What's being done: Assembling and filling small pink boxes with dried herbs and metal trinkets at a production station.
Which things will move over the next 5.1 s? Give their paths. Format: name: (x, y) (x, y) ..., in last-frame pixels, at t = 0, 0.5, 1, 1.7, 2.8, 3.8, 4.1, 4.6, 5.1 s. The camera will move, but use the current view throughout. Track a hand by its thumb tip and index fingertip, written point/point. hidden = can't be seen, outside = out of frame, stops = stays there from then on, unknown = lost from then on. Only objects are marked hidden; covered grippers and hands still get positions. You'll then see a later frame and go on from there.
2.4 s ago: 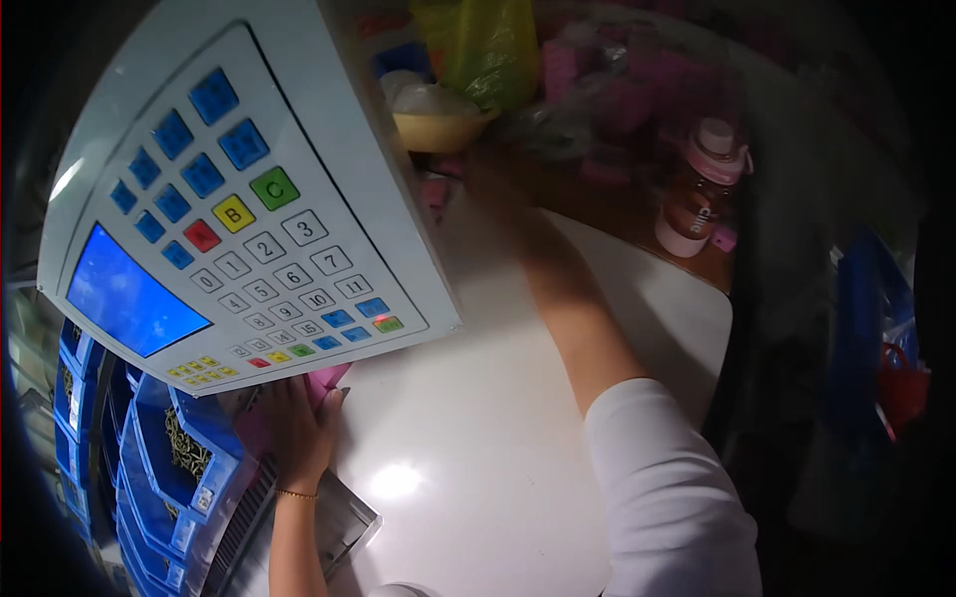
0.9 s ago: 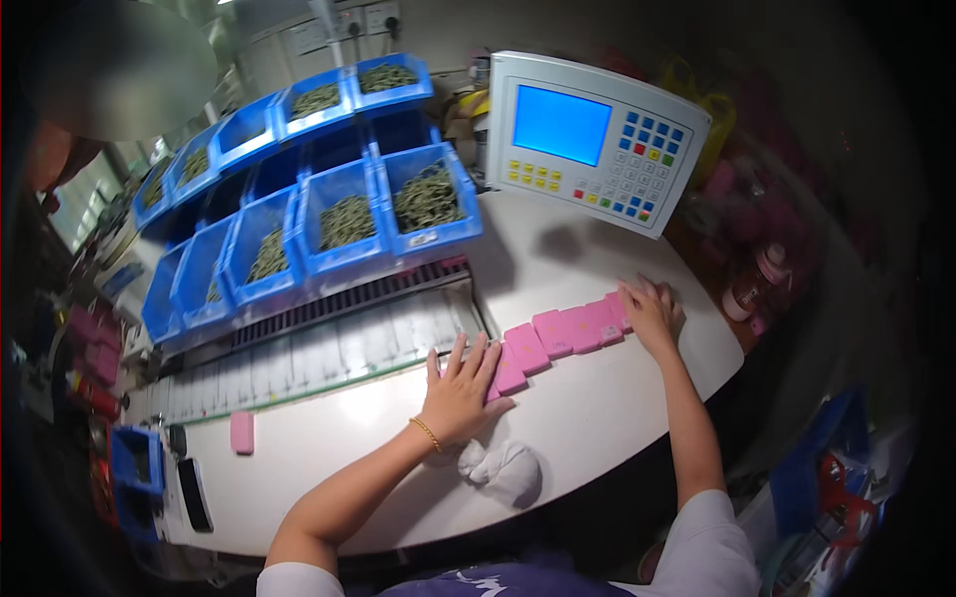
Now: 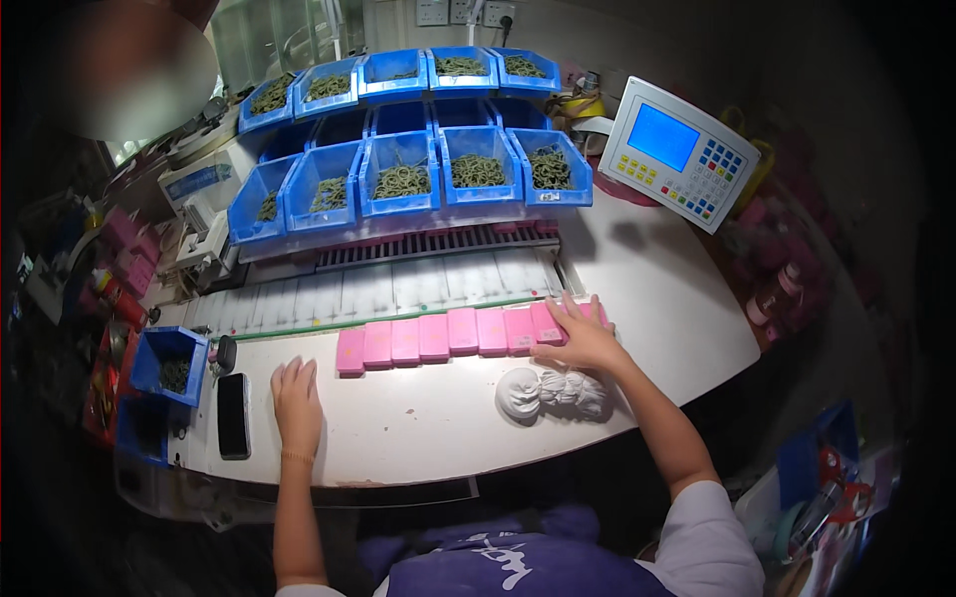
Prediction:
row of pink rubber molds: (463, 331) (392, 339) stops
pale pink rubber mold: (305, 375) (295, 390) (295, 379) (362, 412) (475, 452) (465, 437) (455, 436) (471, 430) (473, 452)
bright pink rubber mold: (593, 316) (511, 314) stops
small pink mold insert: hidden hidden hidden hidden hidden (469, 428) (490, 402) stops
left hand: (313, 385)/(308, 362) (312, 383)/(269, 361) (330, 375)/(273, 349) (379, 413)/(340, 377) (489, 477)/(476, 431) (475, 450)/(449, 420) (478, 446)/(446, 415) (478, 451)/(449, 419) (435, 437)/(466, 422)
right hand: (532, 361)/(549, 303) (439, 361)/(457, 305) (503, 395)/(511, 358) (495, 347)/(516, 295) (471, 410)/(456, 439) (474, 417)/(467, 432) (493, 389)/(501, 384) (490, 411)/(470, 410) (468, 428)/(461, 418)

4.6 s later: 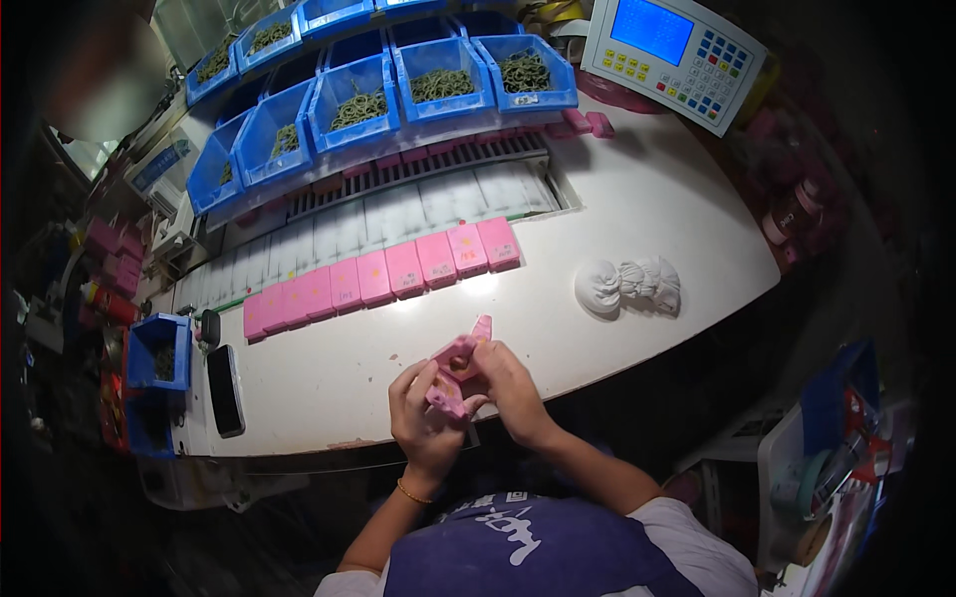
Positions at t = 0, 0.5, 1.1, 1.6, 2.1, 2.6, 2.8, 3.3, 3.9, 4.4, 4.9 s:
pale pink rubber mold: (454, 376) (455, 404) (439, 397) (447, 410) (438, 402) (451, 394) (453, 421) (433, 373) (425, 367) (402, 361) (411, 371)
white cloth powder pouch: (626, 288) (626, 288) (626, 288) (626, 288) (626, 288) (579, 307) (467, 387) (461, 427) (592, 312) stops
small pink mold insert: (482, 328) (482, 328) (482, 328) (482, 328) (482, 328) (482, 328) (482, 328) (482, 328) (483, 318) (473, 335) (462, 354)
green wax ring with stem: hidden hidden (433, 382) (480, 354) (525, 326) stops
left hand: (473, 396)/(434, 364) (418, 387)/(456, 364) (402, 366)/(454, 372) (429, 367)/(463, 385) (407, 363)/(453, 377) (418, 359)/(460, 374) (416, 360)/(462, 369) (404, 354)/(438, 354) (436, 390)/(401, 350) (416, 377)/(388, 349) (431, 387)/(392, 335)
right hand: (481, 350)/(460, 350) (452, 373)/(448, 362) (464, 401)/(442, 387) (465, 411)/(459, 401) (563, 316)/(555, 297) (587, 344)/(570, 307) (499, 421)/(461, 405) (498, 465)/(458, 435) (481, 351)/(473, 328) (568, 282)/(565, 265) (564, 290)/(560, 275)

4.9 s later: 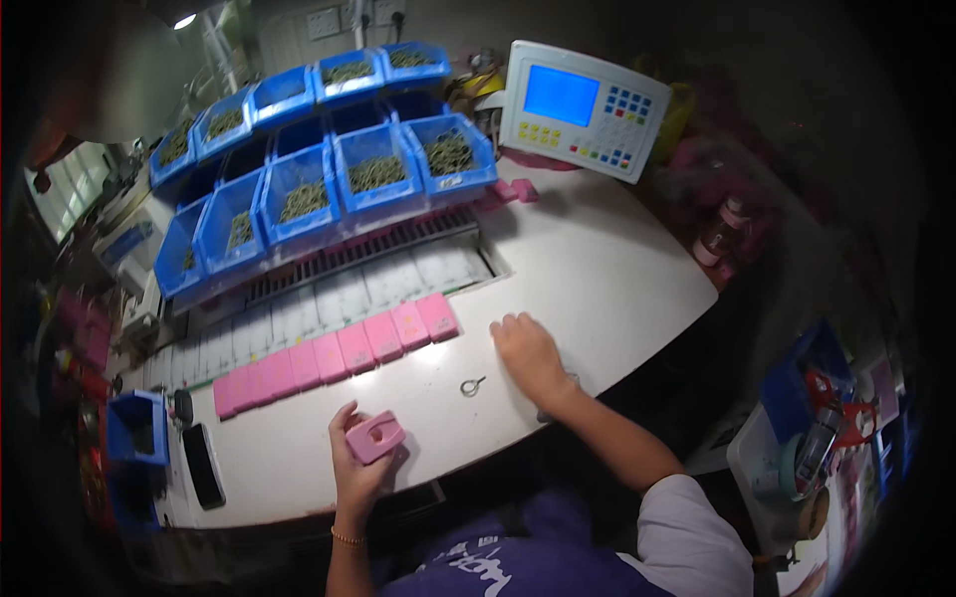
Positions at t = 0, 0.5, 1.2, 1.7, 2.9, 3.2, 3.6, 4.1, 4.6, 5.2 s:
pale pink rubber mold: (375, 436) (381, 446) (383, 451) (381, 444) (412, 460) (412, 457) (353, 442) (316, 432) (269, 390) (220, 337)
small pink mold insert: (416, 416) (405, 436) hidden hidden hidden hidden hidden hidden hidden hidden
green wax ring with stem: (471, 387) (471, 387) (471, 387) (471, 387) (471, 387) (471, 387) (470, 385) (476, 375) (484, 367) (393, 420)
left hand: (396, 449)/(354, 404) (420, 450)/(395, 417) (422, 450)/(392, 424) (410, 447)/(376, 409) (427, 473)/(413, 452) (426, 474)/(408, 449) (351, 437)/(349, 427) (334, 437)/(312, 412) (271, 315)/(251, 304) (404, 428)/(413, 422)
right hand: (508, 348)/(502, 336) (412, 439)/(407, 421) (404, 442)/(404, 420) (416, 429)/(404, 413) (423, 468)/(412, 449) (431, 466)/(419, 441) (475, 397)/(470, 383) (489, 383)/(493, 378) (499, 380)/(502, 367) (427, 435)/(429, 403)

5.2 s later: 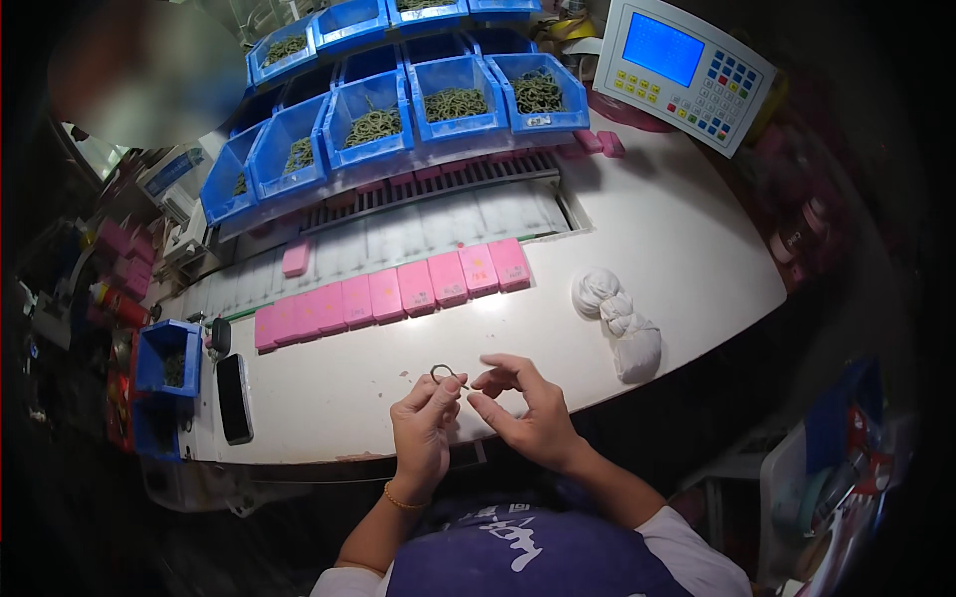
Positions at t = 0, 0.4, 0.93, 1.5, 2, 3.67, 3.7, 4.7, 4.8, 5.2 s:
white cloth powder pouch: (618, 322) (618, 322) (618, 322) (618, 322) (618, 322) (618, 322) (618, 322) (616, 311) (633, 310) (636, 281)
green wax ring with stem: (445, 375) (446, 380) (450, 382) (450, 383) (454, 385) (331, 239) (320, 210) hidden hidden hidden
white desk drawer: hidden hidden hidden hidden hidden (399, 466) (399, 466) (382, 465) (380, 468) (369, 472)
left hand: (455, 384)/(465, 379) (455, 387)/(464, 385) (463, 389)/(468, 387) (464, 390)/(470, 388) (467, 392)/(471, 392) (340, 252)/(335, 267) (326, 228)/(320, 243) (451, 500)/(451, 472) (453, 498)/(441, 470) (462, 505)/(448, 472)
right hand: (480, 396)/(488, 361) (477, 404)/(475, 394) (481, 399)/(482, 394) (486, 401)/(488, 399) (486, 402)/(486, 399) (522, 350)/(513, 344) (520, 350)/(512, 344) (576, 325)/(576, 301) (591, 316)/(591, 288) (507, 295)/(500, 231)

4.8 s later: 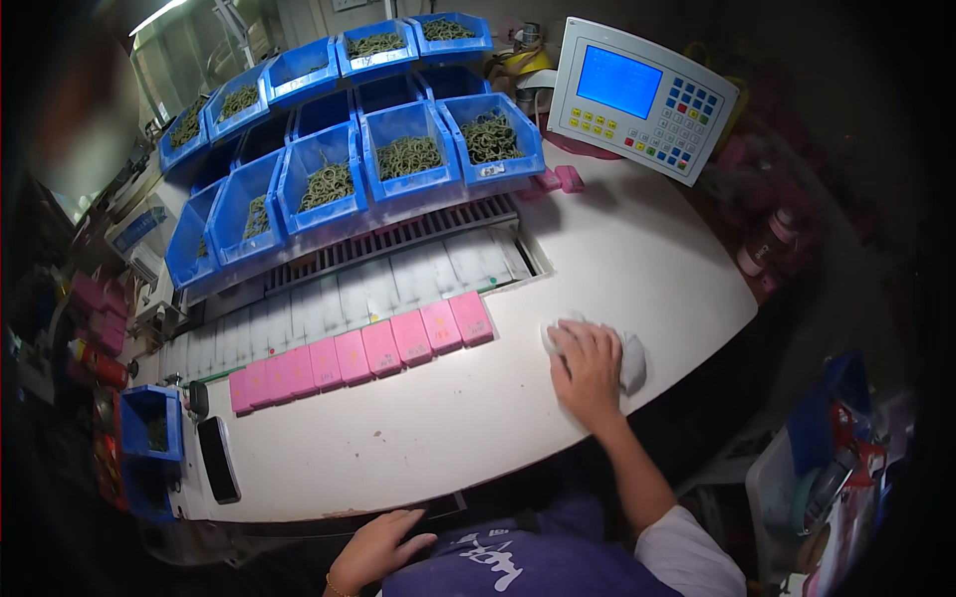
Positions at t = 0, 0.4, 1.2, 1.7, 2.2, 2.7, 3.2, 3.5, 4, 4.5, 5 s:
bright pink rubber mold: (472, 318) (475, 316) (455, 472) (436, 463) (447, 478) (424, 472) (442, 475) (434, 467) (444, 470) (394, 476) (411, 461)
white cloth powder pouch: (599, 351) (600, 323) (600, 323) (600, 323) (600, 323) (600, 323) (600, 323) (600, 323) (600, 323) (600, 323) (567, 315)
green pronged wax piece: hidden hidden hidden (449, 453) hidden hidden hidden (466, 442) (474, 393) stops
white desk drawer: (366, 519) (356, 525) (347, 549) stops
left hand: (439, 543)/(425, 517) (450, 547)/(433, 518) (470, 486)/(450, 451) (459, 488)/(408, 455) (433, 486)/(423, 444) (376, 434)/(414, 435) (408, 434)/(441, 448) (405, 427)/(443, 443) (471, 484)/(457, 434) (331, 442)/(401, 440) (369, 416)/(426, 425)
right hand: (557, 359)/(555, 333) (473, 345)/(461, 283) (459, 478)/(439, 443) (476, 432)/(450, 443) (448, 440)/(438, 446) (432, 475)/(424, 447) (471, 461)/(447, 444) (486, 443)/(490, 435) (464, 464)/(455, 485) (437, 498)/(437, 486) (577, 345)/(561, 311)

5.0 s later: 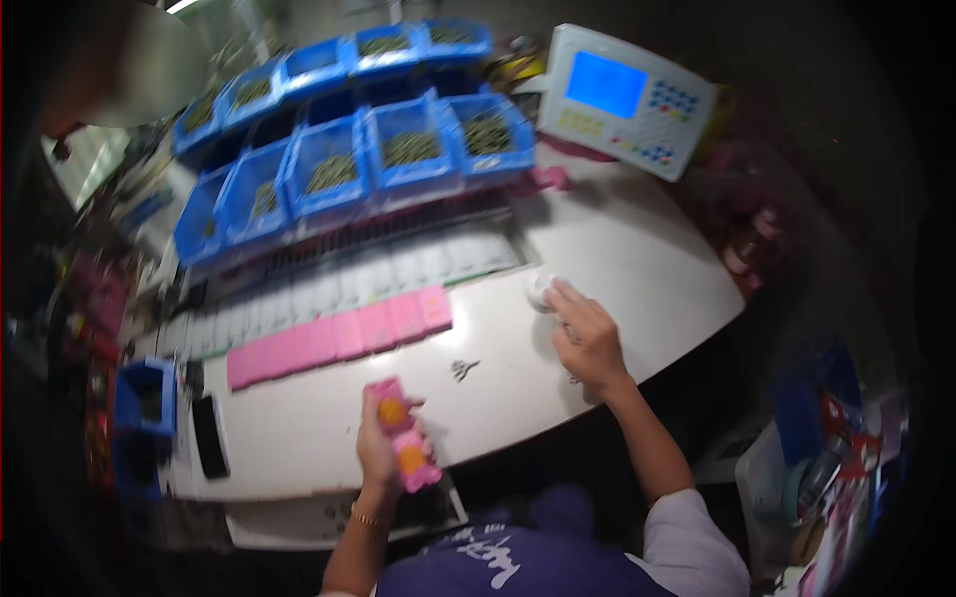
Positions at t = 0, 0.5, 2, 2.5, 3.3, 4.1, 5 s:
bright pink rubber mold: (402, 434) (422, 449) (450, 438) (375, 423) (302, 286) stops
white cloth powder pouch: (554, 298) (435, 383) (563, 322) stops
green pronged wax piece: (463, 369) (463, 369) (463, 369) (462, 365) (447, 376) (420, 411) (402, 403)
left hand: (363, 391)/(418, 404) (390, 404)/(436, 424) (450, 453)/(443, 435) (381, 434)/(363, 403) (431, 402)/(431, 385) (429, 418)/(436, 414) (401, 407)/(400, 415)
right hand: (564, 328)/(549, 294) (471, 419)/(429, 397) (461, 450)/(455, 430) (479, 367)/(483, 358) (469, 389)/(475, 370) (444, 430)/(443, 421) (472, 364)/(478, 359)

